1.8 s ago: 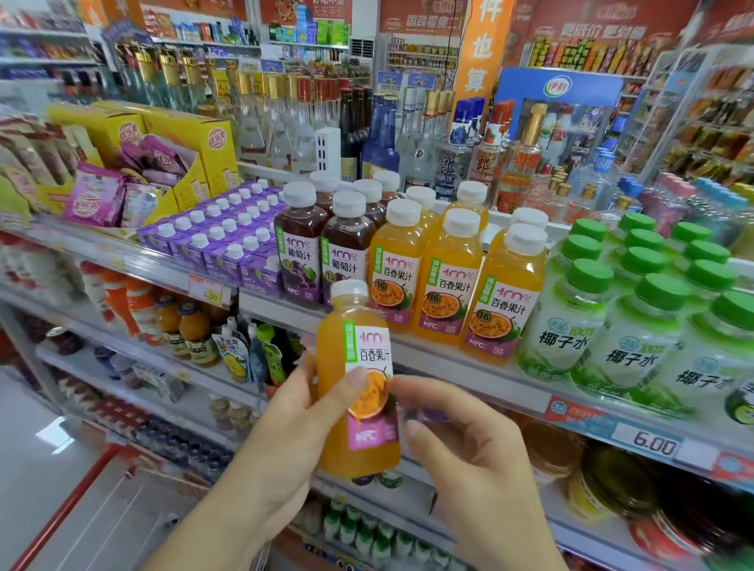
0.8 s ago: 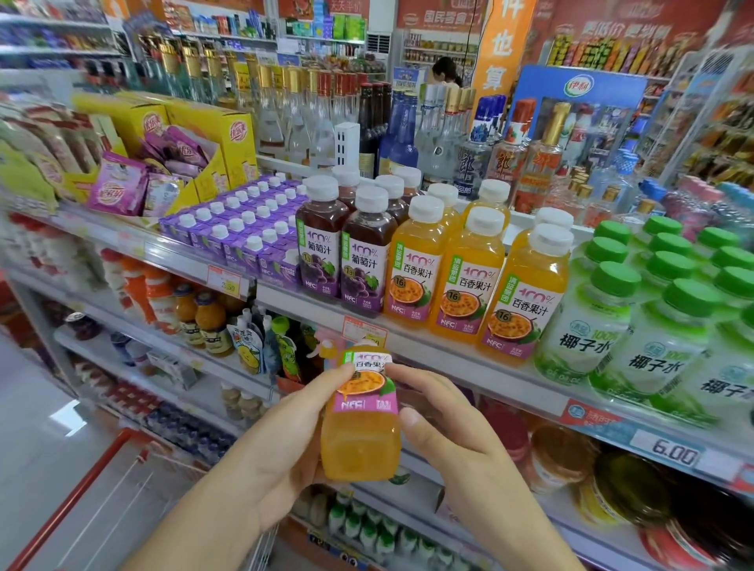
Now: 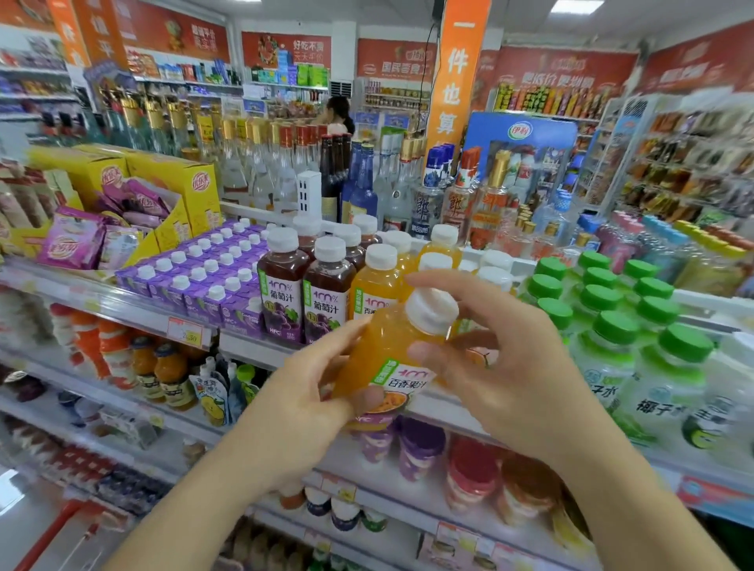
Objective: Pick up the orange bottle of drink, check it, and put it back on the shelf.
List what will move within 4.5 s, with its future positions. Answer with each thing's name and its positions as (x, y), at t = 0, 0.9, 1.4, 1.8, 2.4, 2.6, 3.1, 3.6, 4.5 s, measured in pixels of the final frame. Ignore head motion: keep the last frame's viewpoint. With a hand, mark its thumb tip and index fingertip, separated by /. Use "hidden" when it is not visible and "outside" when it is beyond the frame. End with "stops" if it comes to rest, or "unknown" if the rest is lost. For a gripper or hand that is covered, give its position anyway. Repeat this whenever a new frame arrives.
orange juice bottle with white cap: (392, 359) (474, 217) (440, 258) (430, 254) (437, 253) stops
orange juice bottle with white cap: (441, 251) hidden hidden hidden (430, 237) (441, 233) (421, 178) (372, 410) (301, 492)
left hand: (375, 393)/(374, 314) (414, 289)/(404, 243) (405, 289)/(401, 249) (401, 290)/(400, 247) (402, 288)/(401, 248) (403, 284)/(402, 246) (425, 226)/(401, 140) (385, 410)/(373, 368) (288, 479)/(306, 435)
right hand: (412, 347)/(412, 285) (500, 186)/(515, 153) (437, 234)/(444, 214) (433, 245)/(430, 236) (431, 227)/(432, 224) (449, 195)/(451, 191) (507, 108)/(502, 95) (409, 332)/(430, 295) (326, 517)/(353, 443)

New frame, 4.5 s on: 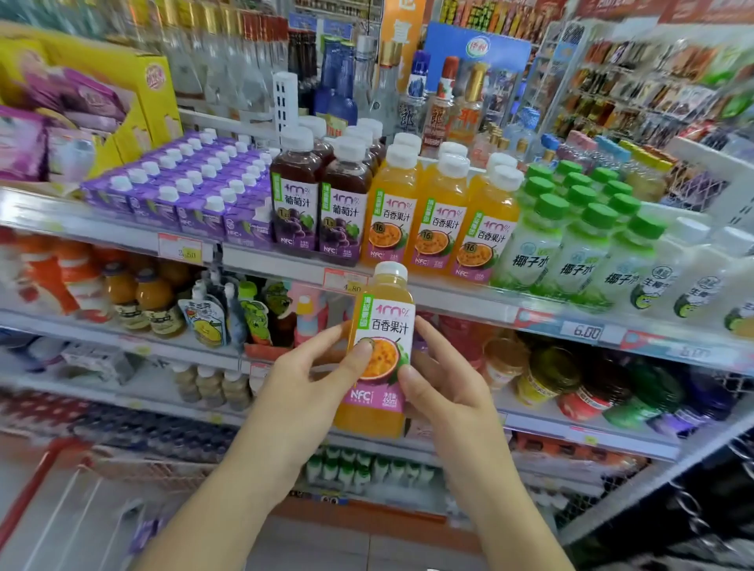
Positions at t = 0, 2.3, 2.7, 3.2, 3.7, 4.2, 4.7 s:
orange juice bottle with white cap: (378, 353) (319, 402) (326, 386) (400, 303) (523, 44) (466, 123) (446, 147)
left hand: (373, 340)/(364, 315) (294, 381)/(314, 382) (324, 381)/(326, 354) (391, 310)/(386, 269) (442, 151)/(441, 131) (456, 169)/(454, 145) (457, 169)/(458, 141)
right hand: (400, 370)/(409, 316) (350, 405)/(333, 376) (375, 390)/(369, 346) (409, 289)/(441, 210) (549, 23)/outside (467, 108)/(479, 66) (447, 146)/(446, 129)

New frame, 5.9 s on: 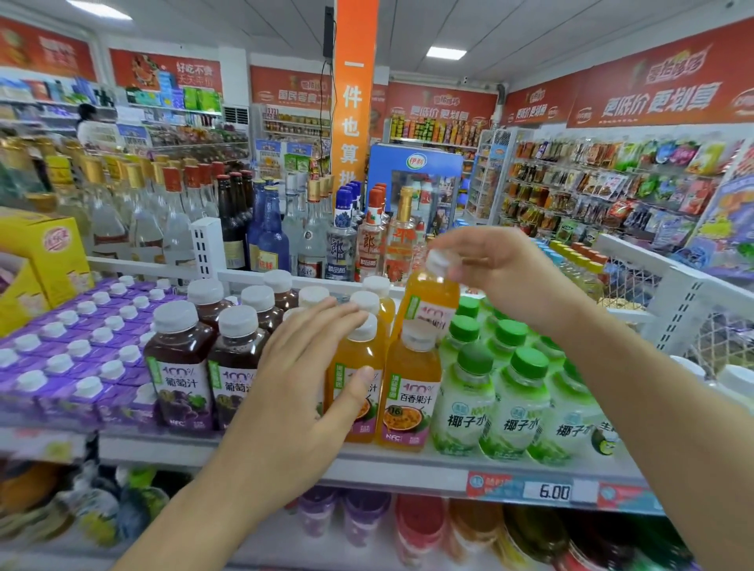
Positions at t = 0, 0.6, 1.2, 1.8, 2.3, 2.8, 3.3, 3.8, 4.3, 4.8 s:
orange juice bottle with white cap: (426, 306) (423, 421) outside outside outside outside outside (339, 567) outside outside
left hand: (370, 364)/(370, 307) (433, 479)/(394, 348) outside/(304, 549) outside/(280, 533) outside/(281, 528) outside/(298, 543) (297, 561)/(317, 533) (292, 522)/(309, 540) outside outside/(304, 543)
right hand: (448, 269)/(431, 246) (463, 306)/(437, 288) outside/(359, 527) outside/(337, 555) outside/(295, 548) outside outside/(355, 535) outside/(365, 530) outside/(342, 567) outside

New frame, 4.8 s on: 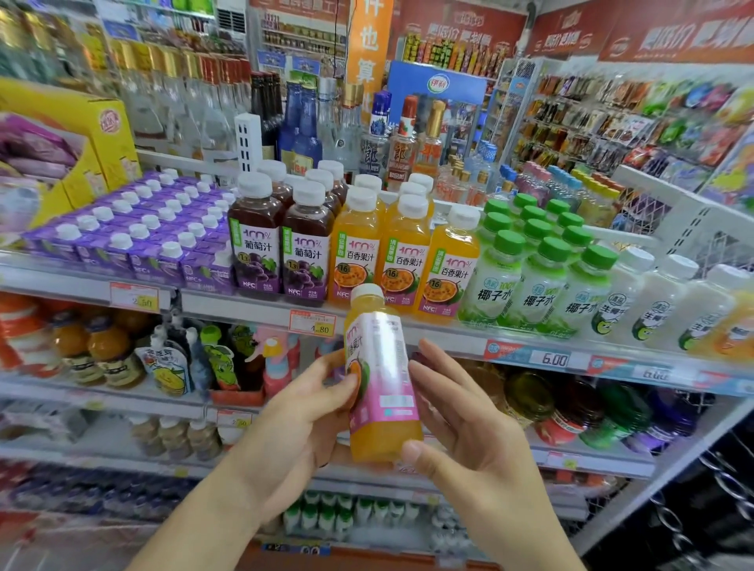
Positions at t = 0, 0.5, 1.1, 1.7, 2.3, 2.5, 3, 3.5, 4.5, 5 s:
orange juice bottle with white cap: (379, 377) (376, 383) (454, 292) (497, 144) (446, 221) (448, 219) (442, 243) stops
orange juice bottle with white cap: (449, 266) (449, 266) (449, 266) (449, 266) (449, 266) (449, 266) (451, 258) (477, 224) (429, 376) (458, 384)
left hand: (370, 366)/(379, 348) (385, 384)/(373, 344) (488, 340)/(461, 230) (437, 206)/(426, 195) (431, 214)/(427, 192) (431, 215)/(427, 191) (431, 211)/(428, 187) (465, 247)/(439, 183) (431, 365)/(406, 347) (491, 383)/(475, 370)
right hand: (395, 453)/(406, 372) (422, 402)/(428, 357) (503, 242)/(513, 199) (545, 96)/(548, 65) (453, 189)/(451, 183) (455, 196)/(453, 189) (453, 224)/(460, 206) (478, 186)/(494, 155) (460, 387)/(456, 355) (493, 403)/(501, 363)

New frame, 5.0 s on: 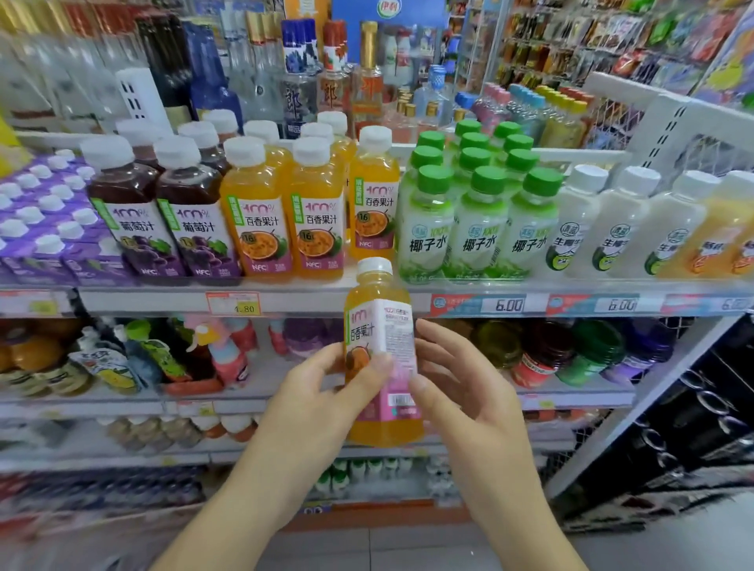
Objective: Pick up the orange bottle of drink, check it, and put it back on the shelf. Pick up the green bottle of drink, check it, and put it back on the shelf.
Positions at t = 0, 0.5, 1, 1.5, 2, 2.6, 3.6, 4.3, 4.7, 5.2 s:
orange juice bottle with white cap: (381, 353) (422, 376) (437, 380) (432, 385) (439, 371) (411, 408) (395, 204) (370, 211) (377, 213) (377, 213)
left hand: (395, 354)/(390, 338) (401, 350)/(407, 347) (413, 370)/(424, 344) (442, 363)/(415, 347) (420, 349)/(433, 338) (391, 354)/(420, 388) (378, 232)/(333, 146) (329, 223)/(317, 144) (366, 203)/(363, 120) (386, 208)/(382, 136)
right hand: (407, 374)/(417, 326) (442, 411)/(430, 357) (449, 424)/(467, 360) (461, 421)/(471, 362) (458, 416)/(456, 360) (464, 384)/(433, 382) (405, 190)/(401, 105) (374, 197)/(373, 140) (411, 201)/(413, 121) (425, 217)/(434, 175)

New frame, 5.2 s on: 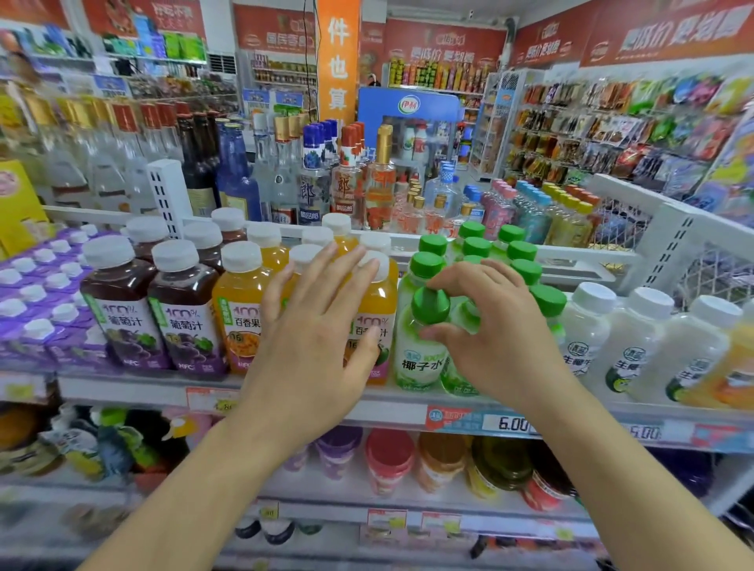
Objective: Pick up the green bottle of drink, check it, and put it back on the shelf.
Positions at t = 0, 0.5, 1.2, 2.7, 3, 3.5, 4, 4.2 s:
green coconut water bottle: (423, 341) (444, 392) (438, 461) (439, 467) (439, 455) (450, 468) (457, 480) (462, 470)
left hand: (377, 326)/(377, 256) (458, 405)/(433, 358) (466, 472)/(458, 440) (481, 490)/(457, 458) (432, 457)/(442, 446) (422, 436)/(471, 457) (452, 450)/(473, 456) (475, 505)/(449, 423)
right hand: (420, 332)/(431, 291) (471, 316)/(474, 291) (460, 525)/(481, 441) (466, 539)/(490, 448) (470, 544)/(485, 449) (476, 536)/(491, 446) (499, 531)/(492, 461) (521, 475)/(512, 428)

